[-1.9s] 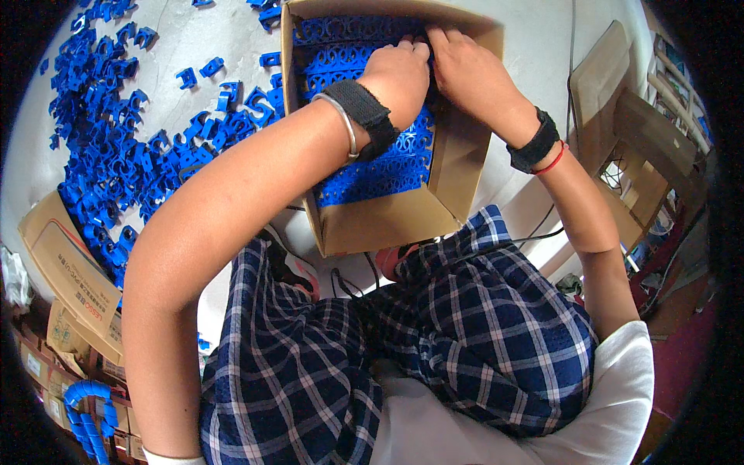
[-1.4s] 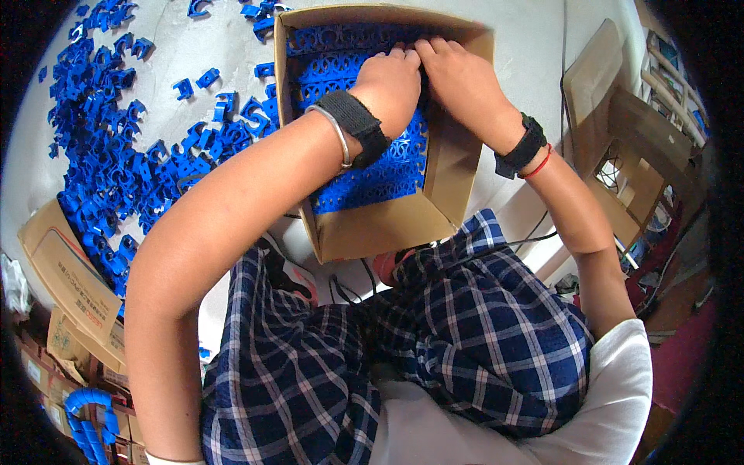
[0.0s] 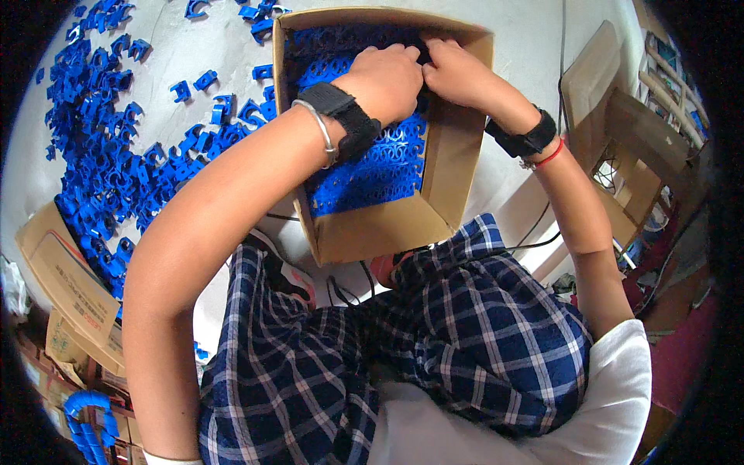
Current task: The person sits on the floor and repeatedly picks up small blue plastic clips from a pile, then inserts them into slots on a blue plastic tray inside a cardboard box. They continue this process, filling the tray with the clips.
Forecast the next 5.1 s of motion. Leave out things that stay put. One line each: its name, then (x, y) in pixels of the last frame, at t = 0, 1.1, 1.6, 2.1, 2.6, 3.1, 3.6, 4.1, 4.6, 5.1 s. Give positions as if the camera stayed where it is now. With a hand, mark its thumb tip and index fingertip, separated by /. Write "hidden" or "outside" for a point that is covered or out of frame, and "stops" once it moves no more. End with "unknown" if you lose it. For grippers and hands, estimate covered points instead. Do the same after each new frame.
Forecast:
handful of blue plastic clips: hidden hidden hidden (223, 143) (244, 137) (221, 156) (306, 254) (318, 267) (273, 259) (275, 259)
blue plastic clip: hidden hidden hidden hidden hidden hidden hidden (332, 235) (344, 187) (342, 181)
left hand: (404, 100)/(407, 74) (388, 83)/(399, 61) (195, 63)/(212, 51) (233, 156)/(190, 108) (260, 153)/(245, 111) (247, 158)/(231, 137) (314, 254)/(323, 228) (328, 251)/(340, 229) (268, 238)/(285, 219) (272, 239)/(288, 221)
right hand: (418, 63)/(424, 55) (455, 244)/(458, 242) (407, 104)/(411, 103) (405, 115)/(409, 114) (428, 252)/(429, 249) (444, 210)/(437, 194) (340, 247)/(298, 248) (346, 242)/(334, 232) (340, 188)/(340, 188) (342, 196)/(345, 175)

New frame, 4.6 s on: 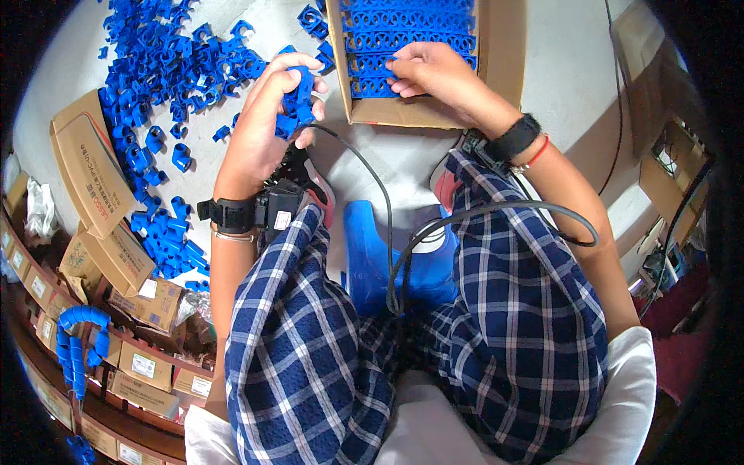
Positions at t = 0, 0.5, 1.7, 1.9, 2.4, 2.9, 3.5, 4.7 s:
handful of blue plastic clips: (296, 105) (299, 106) (304, 105) (304, 103) (308, 101) (307, 100) (319, 87) (293, 62)
blue plastic clip: (392, 67) (388, 50) (361, 81) (363, 82) (360, 86) hidden hidden hidden
blue plastic clip: hidden hidden hidden hidden hidden hidden (348, 67) (412, 78)
left hand: (293, 71)/(318, 64) (298, 74)/(321, 68) (306, 74)/(326, 70) (307, 74)/(326, 70) (313, 71)/(332, 69) (311, 69)/(332, 67) (341, 54)/(349, 53) (313, 61)/(307, 59)
right hand: (387, 65)/(388, 72) (387, 63)/(392, 49) (370, 86)/(372, 83) (365, 87)/(366, 83) (367, 96)/(369, 90) (366, 80)/(369, 66) (341, 93)/(325, 52) (411, 85)/(411, 75)

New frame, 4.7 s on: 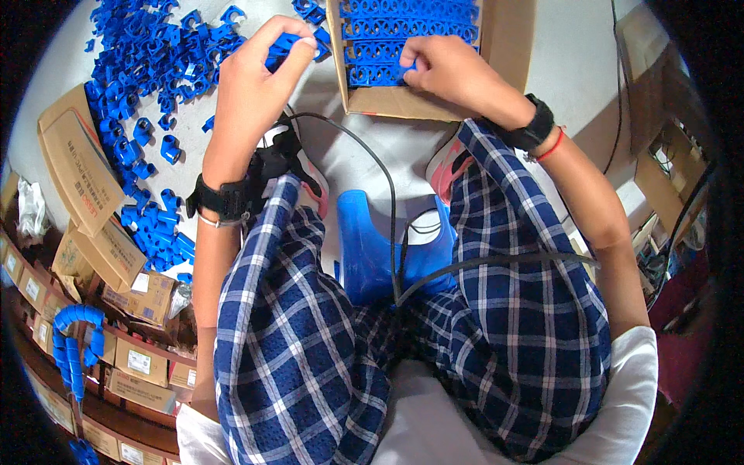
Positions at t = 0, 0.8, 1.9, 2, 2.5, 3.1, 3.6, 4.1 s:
blue plastic clip: (410, 66) (381, 75) (375, 78) (374, 77) (378, 79) (371, 76) stops
left hand: (307, 47)/(301, 45) (305, 78)/(323, 44) (363, 126)/(367, 103) (356, 125)/(363, 102) (348, 111)/(353, 102) stops
right hand: (409, 74)/(409, 63) (386, 80)/(386, 76) (383, 84)/(383, 76) (384, 85)/(383, 76) (383, 83)/(377, 75) (376, 83)/(372, 79) (377, 82)/(370, 62) (378, 81)/(364, 64)

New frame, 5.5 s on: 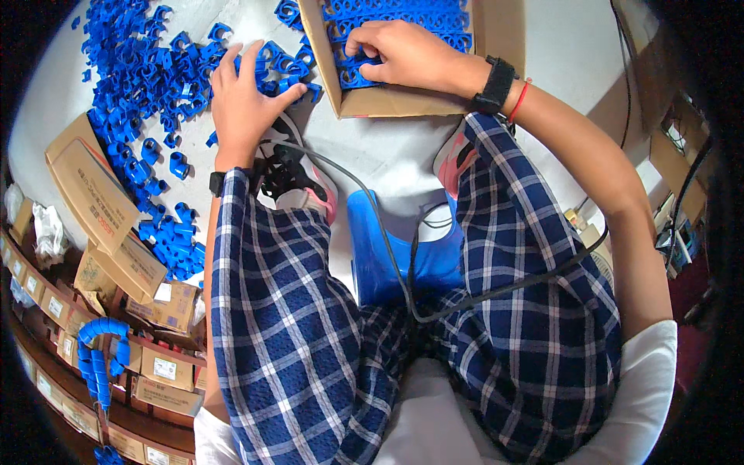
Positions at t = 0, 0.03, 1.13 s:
left hand: (298, 86)/(264, 44) (302, 86)/(271, 40) (292, 89)/(288, 62)

